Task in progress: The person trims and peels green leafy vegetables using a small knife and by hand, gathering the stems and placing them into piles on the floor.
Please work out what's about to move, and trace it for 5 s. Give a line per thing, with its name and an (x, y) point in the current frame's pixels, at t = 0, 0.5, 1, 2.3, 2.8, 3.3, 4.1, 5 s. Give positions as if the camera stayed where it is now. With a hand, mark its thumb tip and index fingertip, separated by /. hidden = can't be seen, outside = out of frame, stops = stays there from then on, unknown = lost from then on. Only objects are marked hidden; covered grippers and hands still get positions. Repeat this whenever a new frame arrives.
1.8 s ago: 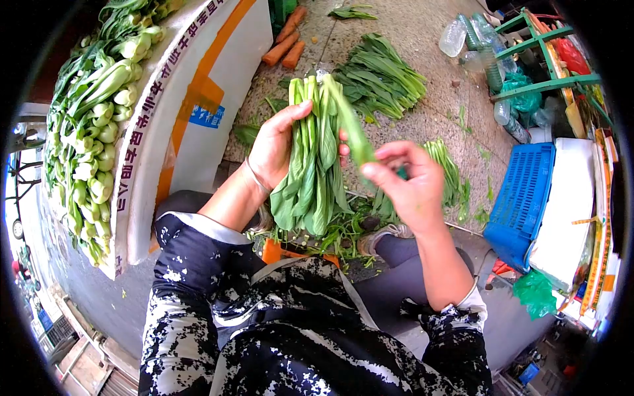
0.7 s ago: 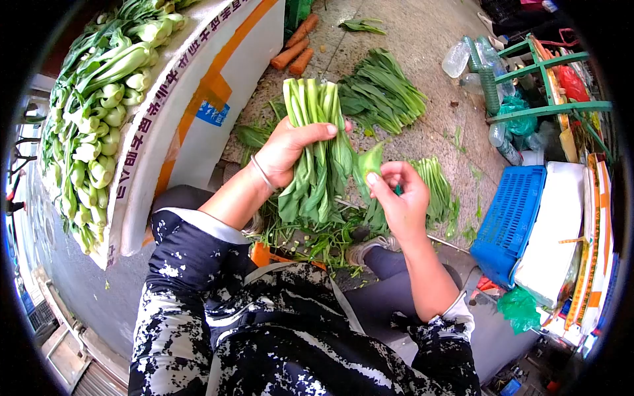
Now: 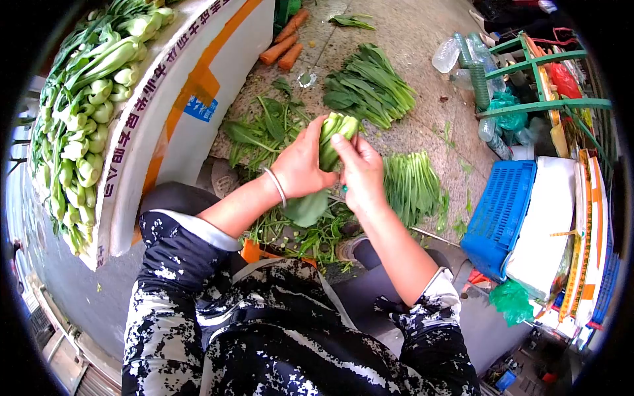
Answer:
small green-handled knife: (345, 187) (374, 162) hidden hidden (358, 131) (376, 155) (376, 149) (375, 144)
bunch of leafy greens: (325, 158) (337, 178) (339, 174) (423, 176) (423, 176) (423, 176) hidden hidden
bunch of leafy greens: hidden hidden hidden hidden (359, 98) (341, 144) (329, 136) (331, 138)
left hand: (332, 169)/(324, 115) (332, 140)/(343, 136) (324, 143)/(324, 138) (331, 122)/(329, 116) (324, 111)/(323, 105) (335, 154)/(337, 144) (336, 146)/(330, 136) (332, 150)/(327, 135)
right hand: (337, 137)/(337, 131) (370, 144)/(362, 138) (330, 157)/(332, 154) (392, 134)/(393, 134) (351, 138)/(354, 137) (361, 145)/(348, 142) (383, 126)/(374, 131) (375, 124)/(376, 130)

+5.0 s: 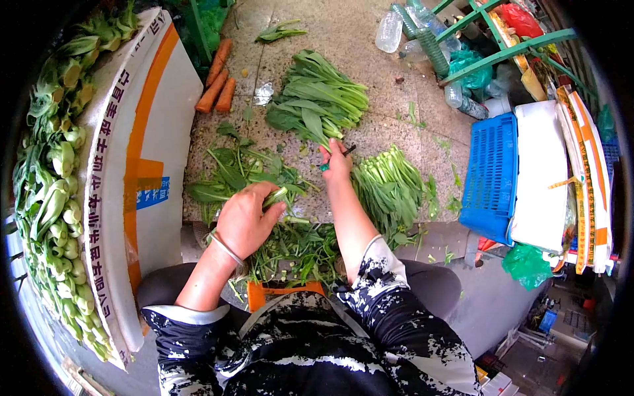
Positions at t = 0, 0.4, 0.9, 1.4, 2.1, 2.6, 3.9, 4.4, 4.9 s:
small green-handled knife: (338, 158) (356, 174) (402, 234) (350, 246) (326, 234) (327, 226) (312, 206) stops
bunch of leafy greens: (273, 198) (266, 198) (253, 190) (285, 251) (283, 222) (285, 225) (272, 206) (257, 214) (263, 235)
left hand: (282, 206)/(272, 190) (279, 204)/(271, 190) (271, 189)/(266, 180) (309, 273)/(308, 244) (302, 241)/(305, 216) (301, 242)/(304, 221) (281, 212)/(274, 196) (269, 214)/(276, 196) (278, 198)/(283, 190)
right hand: (331, 138)/(335, 143) (329, 169)/(338, 167) (368, 215)/(386, 213) (310, 257)/(315, 234) (325, 251)/(326, 198) (330, 230)/(317, 204) (310, 226)/(310, 190) (305, 227)/(303, 195) (306, 218)/(306, 196)

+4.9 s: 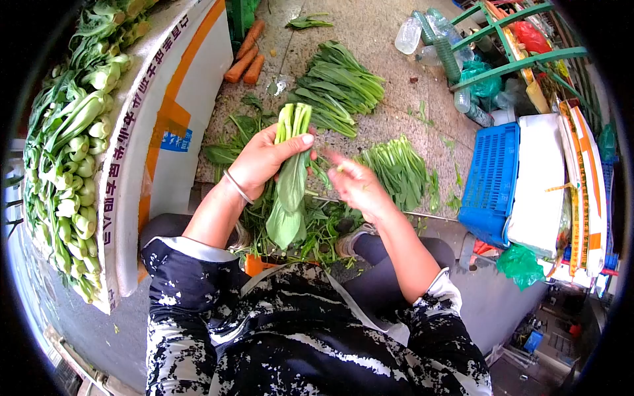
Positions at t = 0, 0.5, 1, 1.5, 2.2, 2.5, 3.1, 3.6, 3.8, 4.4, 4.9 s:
small green-handled knife: (329, 164) (380, 178) (361, 127) (366, 106) (346, 163) (329, 171) (349, 161) (362, 154) (371, 144) (331, 161) (336, 175)
bunch of leafy greens: (290, 173) (297, 192) (274, 157) (294, 145) (301, 139) (290, 140) (275, 130) (295, 145) (301, 152) (283, 138) (273, 163)
left hand: (311, 138)/(313, 137) (295, 144)/(320, 152) (298, 126)/(296, 128) (301, 148)/(299, 140) (312, 153)/(309, 125) (298, 159)/(291, 138) (289, 135)/(273, 126) (300, 154)/(301, 136) (305, 162)/(309, 142) (298, 148)/(296, 136) (307, 153)/(305, 142)
right hand: (327, 170)/(327, 155) (377, 131)/(373, 125) (353, 125)/(353, 124) (349, 102)/(350, 104) (347, 137)/(331, 124) (323, 146)/(311, 136) (352, 128)/(353, 133) (344, 139)/(353, 139) (345, 139)/(350, 139) (327, 132)/(314, 131) (326, 147)/(313, 132)

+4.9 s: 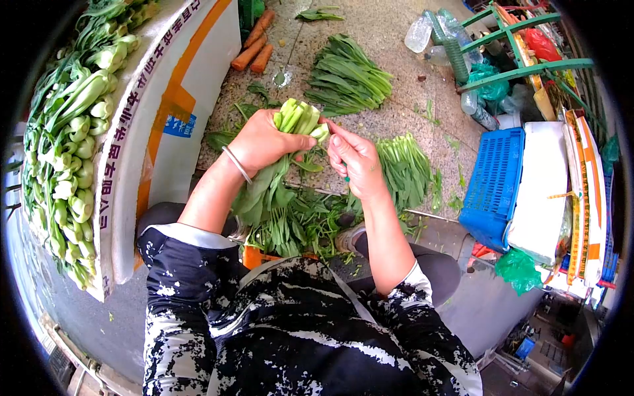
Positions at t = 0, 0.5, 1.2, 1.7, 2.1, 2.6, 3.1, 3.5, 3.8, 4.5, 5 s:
small green-handled knife: (343, 166) (329, 146) (352, 143) (365, 140) hidden hidden hidden (425, 158) (426, 156) hidden hidden
bunch of leafy greens: (279, 150) (280, 187) (285, 201) (318, 205) (315, 181) (395, 213) (414, 177) (402, 177) (405, 174) (330, 166) (330, 166)
bunch of leafy greens: (285, 230) (285, 230) (285, 230) (285, 230) (285, 230) (285, 230) (285, 230) (285, 230) (285, 230) (282, 213) (291, 230)
left hand: (315, 142)/(313, 131) (313, 147)/(319, 133) (315, 162)/(320, 145) (319, 163)/(323, 146) (299, 126)/(308, 121) (355, 155)/(355, 156) (318, 132)/(303, 118) (305, 124)/(296, 109) (294, 120)/(287, 104) (283, 120)/(279, 103) (276, 111)/(274, 98)
right hand: (334, 138)/(321, 122) (330, 152)/(322, 125) (327, 140)/(320, 131) (340, 129)/(339, 125) (324, 160)/(333, 148) (345, 187)/(343, 161) (406, 171)/(421, 160) (410, 162)/(427, 153) (415, 154)/(429, 155) (272, 224)/(297, 214) (291, 235)/(299, 224)

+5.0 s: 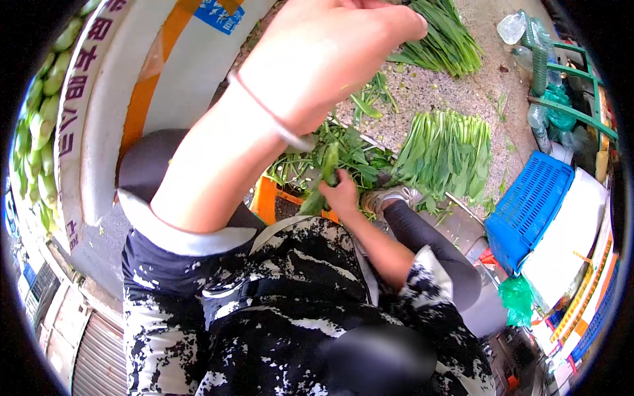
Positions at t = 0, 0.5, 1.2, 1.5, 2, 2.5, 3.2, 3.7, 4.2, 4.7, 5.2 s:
small green-handled knife: hidden (474, 142) (483, 125) (473, 127) (465, 100) (472, 120) (474, 111) (475, 142) (475, 125) (454, 130) (473, 122)
bunch of leafy greens: (324, 178) (460, 164) (451, 129) (445, 133) (440, 128) (433, 130) (439, 132) (441, 139) (419, 122) (407, 116) (413, 111)
left hand: (431, 14)/outside (427, 19)/(448, 89) (458, 119)/(459, 100) (454, 130)/(452, 111) (451, 132)/(451, 116) (442, 142)/(443, 124) (449, 142)/(446, 120) (440, 163)/(435, 149) (419, 147)/(410, 133) (415, 141)/(406, 128) (434, 82)/(426, 77)
right hand: (321, 183)/(333, 172) (435, 154)/(454, 129) (494, 145)/(477, 97) (476, 141)/(468, 97) (466, 120)/(454, 97) (479, 133)/(464, 97) (471, 132)/(462, 96) (481, 160)/(469, 110) (474, 134)/(470, 101) (450, 138)/(454, 93) (458, 115)/(451, 105)

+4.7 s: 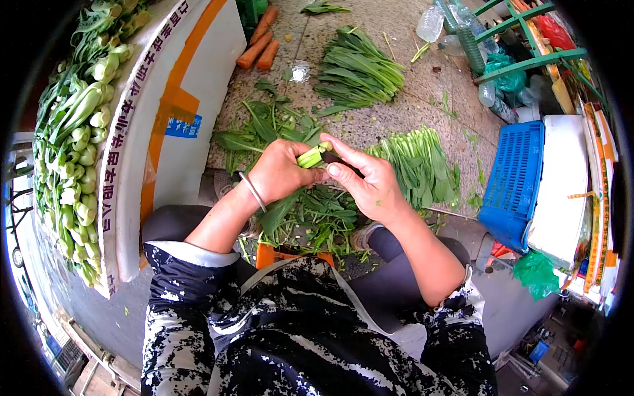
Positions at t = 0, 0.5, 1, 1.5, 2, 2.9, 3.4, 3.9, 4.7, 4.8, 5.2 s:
small green-handled knife: (335, 159) (380, 140) (378, 109) (374, 122) (398, 118) (351, 145) hidden hidden (398, 99) (401, 94) (423, 73)
bunch of leafy greens: (303, 164) (292, 163) (281, 137) (288, 139) (297, 128) (288, 144) (294, 128) (292, 131) (289, 128) stops
leafy green stalk: hidden hidden (358, 81) (346, 85) (345, 106) (321, 126) (311, 118) (311, 121) (308, 116) stops
left hand: (325, 178)/(318, 171) (312, 134)/(313, 131) (305, 123)/(303, 114) (309, 128)/(310, 120) (320, 134)/(313, 124) (322, 147)/(307, 131) (320, 134)/(307, 117) (318, 137)/(307, 120) (316, 129)/(305, 116) (315, 126)/(305, 113) (315, 124)/(304, 110)
right hand: (332, 166)/(327, 134) (360, 142)/(361, 135) (401, 77)/(388, 89) (376, 105)/(370, 107) (371, 112)/(377, 102) (352, 119)/(336, 114) (391, 82)/(403, 73) (382, 91)/(389, 84) (391, 78)/(394, 83) (391, 74)/(395, 78) (399, 66)/(405, 64)

